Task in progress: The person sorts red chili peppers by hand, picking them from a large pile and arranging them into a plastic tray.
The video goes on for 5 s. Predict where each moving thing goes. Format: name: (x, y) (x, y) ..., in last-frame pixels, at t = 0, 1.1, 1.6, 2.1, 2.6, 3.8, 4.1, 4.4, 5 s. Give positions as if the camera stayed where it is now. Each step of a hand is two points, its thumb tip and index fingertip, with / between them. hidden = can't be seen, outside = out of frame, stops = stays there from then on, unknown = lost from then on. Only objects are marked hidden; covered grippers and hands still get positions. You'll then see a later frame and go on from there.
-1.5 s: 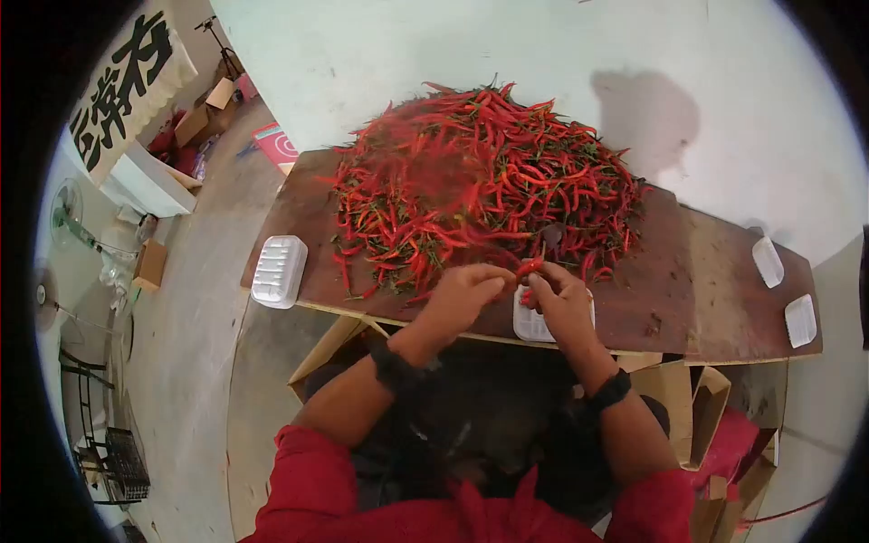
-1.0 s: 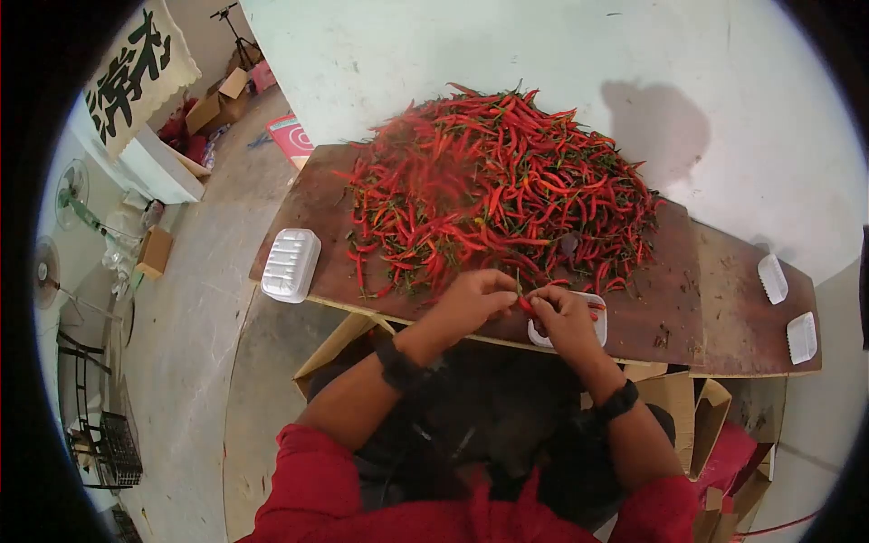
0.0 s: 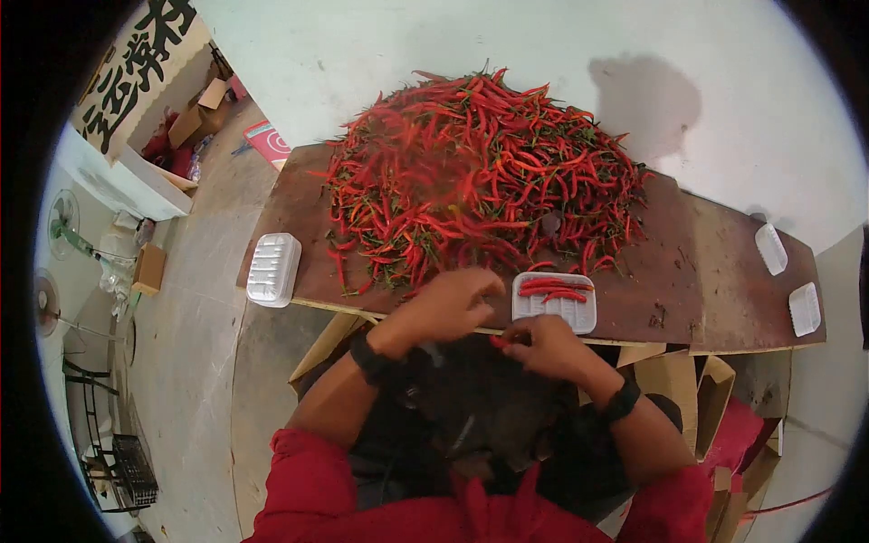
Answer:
red chili pepper: (500, 342) (553, 295) (553, 294) (537, 297) stops
left hand: (491, 302)/(492, 288) (535, 302)/(532, 297) (537, 300)/(534, 291) (489, 226)/(492, 217) (447, 229)/(444, 217) (391, 316)/(391, 308) (434, 374)/(438, 369) (440, 362)/(437, 358) (496, 413)/(501, 410)
right hand: (505, 355)/(504, 348) (577, 321)/(576, 318) (568, 319)/(567, 313) (562, 313)/(564, 306) (551, 309)/(555, 302) (517, 310)/(520, 306) (515, 313)/(517, 306) (532, 308)/(535, 299) (575, 295)/(576, 287)

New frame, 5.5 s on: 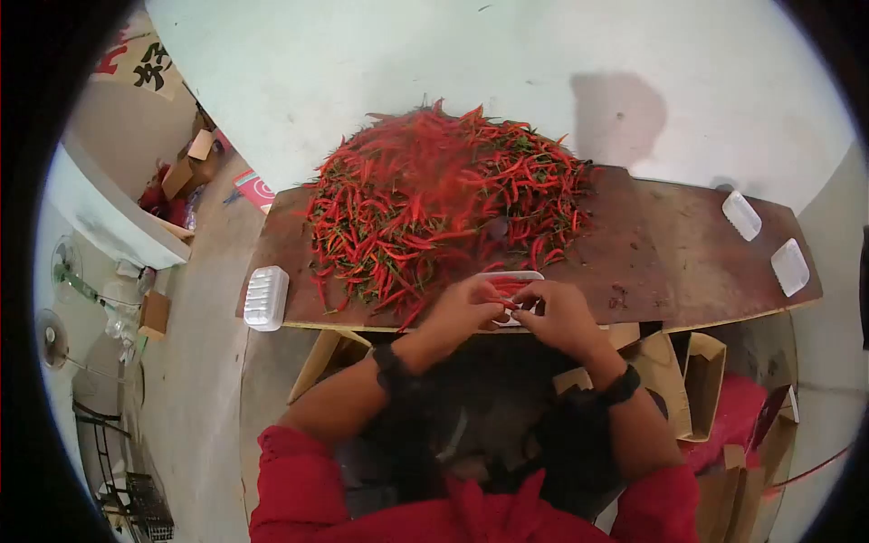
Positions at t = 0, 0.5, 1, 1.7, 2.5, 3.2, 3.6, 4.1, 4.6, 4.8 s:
orange-red chili pepper: hidden hidden hidden hidden hidden hidden (467, 239) (501, 273) (519, 299) (548, 299)
left hand: (503, 307)/(502, 301) (494, 302)/(490, 297) (496, 301)/(495, 291) (500, 294)/(500, 284) (450, 245)/(450, 233) (450, 250)/(449, 241) (455, 251)/(457, 238) (484, 290)/(495, 284) (503, 304)/(509, 302) (532, 302)/(532, 299)
right hand: (521, 312)/(521, 300) (524, 300)/(527, 296) (529, 303)/(531, 297) (533, 293)/(526, 286) (531, 291)/(532, 285) (529, 290)/(531, 285) (533, 281)/(533, 276) (527, 275)/(518, 258) (538, 304)/(535, 293) (562, 300)/(562, 293)

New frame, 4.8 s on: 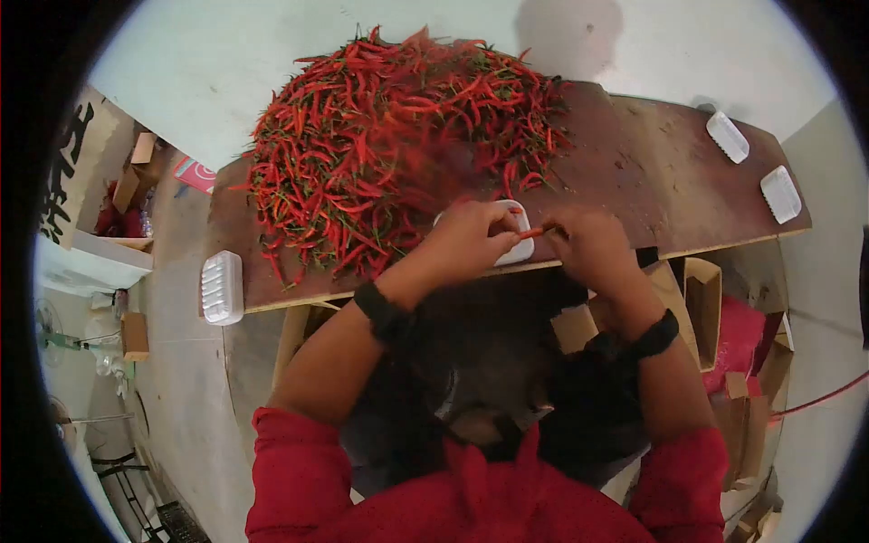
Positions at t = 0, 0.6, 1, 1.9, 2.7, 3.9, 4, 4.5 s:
orange-red chili pepper: (532, 233) (560, 266) (576, 286) hidden hidden hidden hidden hidden
left hand: (513, 240)/(513, 235) (604, 294)/(609, 286) (560, 293)/(565, 284) (408, 209)/(413, 196) (393, 178)/(398, 166) (466, 246)/(458, 249) (464, 251)/(454, 251) (359, 228)/(357, 220)
right hand: (549, 234)/(548, 224) (594, 185)/(593, 180) (374, 261)/(379, 247) (453, 351)/(460, 333) (444, 255)/(444, 243) (475, 229)/(490, 221) (474, 240)/(490, 230) (633, 262)/(646, 258)

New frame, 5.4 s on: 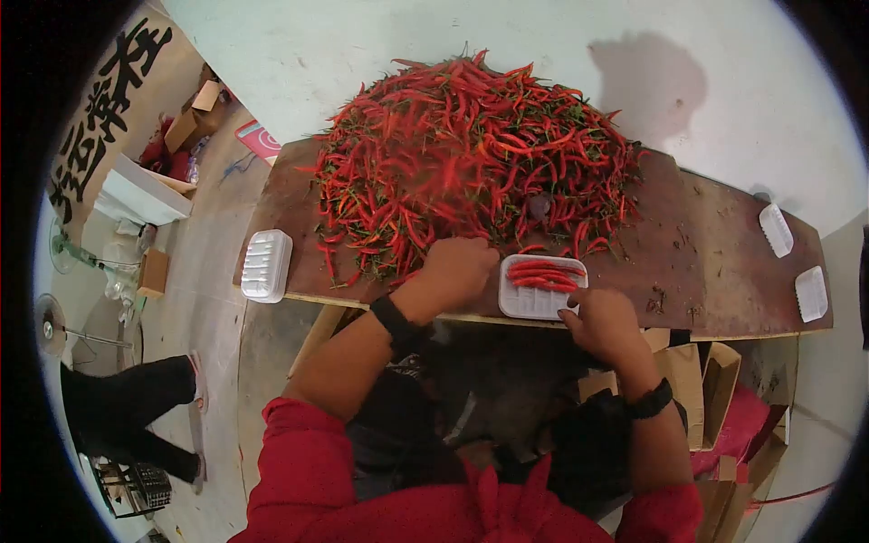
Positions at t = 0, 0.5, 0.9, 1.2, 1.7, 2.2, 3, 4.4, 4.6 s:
red chili pepper: hidden (483, 238) (512, 287) (516, 313) (527, 326) (527, 315) (523, 303) (542, 285) (538, 282)
left hand: (482, 273)/(482, 265) (473, 250)/(471, 244) (510, 278)/(515, 281) (522, 298)/(526, 306) (531, 306)/(532, 307) (524, 324)/(530, 318) (517, 292)/(517, 289) (530, 291)/(528, 282) (520, 288)/(517, 279)
right hand: (563, 317)/(577, 313) (560, 318)/(567, 309) (552, 287)/(551, 269) (540, 301)/(540, 289) (549, 303)/(549, 295) (548, 318)/(548, 311) (545, 325)/(552, 309) (553, 293)/(558, 290) (551, 290)/(558, 284)

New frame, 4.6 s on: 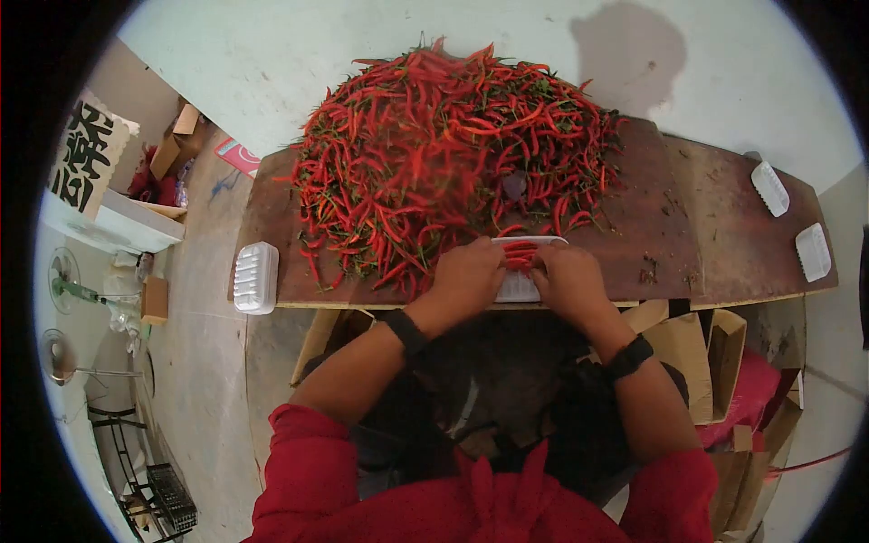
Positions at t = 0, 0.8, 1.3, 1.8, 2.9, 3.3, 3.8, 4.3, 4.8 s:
left hand: (501, 272)/(498, 262) (502, 270)/(499, 261) (461, 237)/(458, 223) (424, 231)/(425, 218) (504, 283)/(503, 285) (515, 286)/(514, 284) (491, 300)/(489, 294) (510, 277)/(503, 269) (516, 273)/(508, 265)
right hand: (532, 271)/(540, 264) (533, 268)/(534, 261) (541, 264)/(542, 254) (539, 263)/(538, 252) (519, 262)/(517, 260) (531, 263)/(516, 261) (555, 268)/(561, 262) (546, 273)/(550, 265) (548, 269)/(551, 264)

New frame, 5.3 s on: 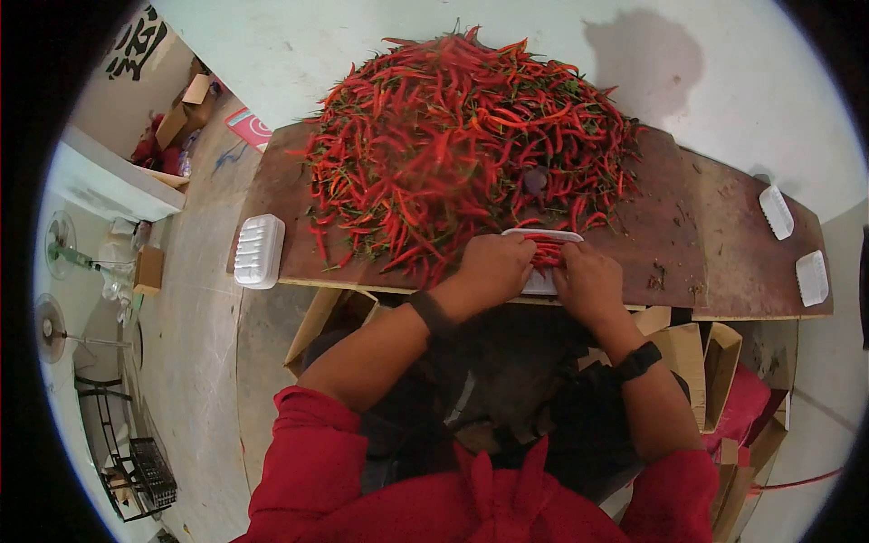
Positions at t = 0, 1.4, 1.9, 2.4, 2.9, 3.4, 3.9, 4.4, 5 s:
red chili pepper: hidden (481, 247) (515, 270) (536, 263) (540, 255) (542, 264) (541, 262) (539, 263) (526, 268)
left hand: (529, 267)/(522, 259) (474, 234)/(472, 233) (501, 260)/(496, 247) (487, 325)/(496, 312) (526, 272)/(532, 257) (522, 265)/(519, 260) (524, 266)/(520, 261) (522, 267)/(519, 260) (432, 248)/(426, 241)
right hand: (562, 269)/(568, 260) (522, 278)/(522, 265) (525, 288)/(524, 282) (549, 278)/(553, 271) (546, 274)/(546, 269) (561, 269)/(563, 260) (552, 273)/(559, 268) stops

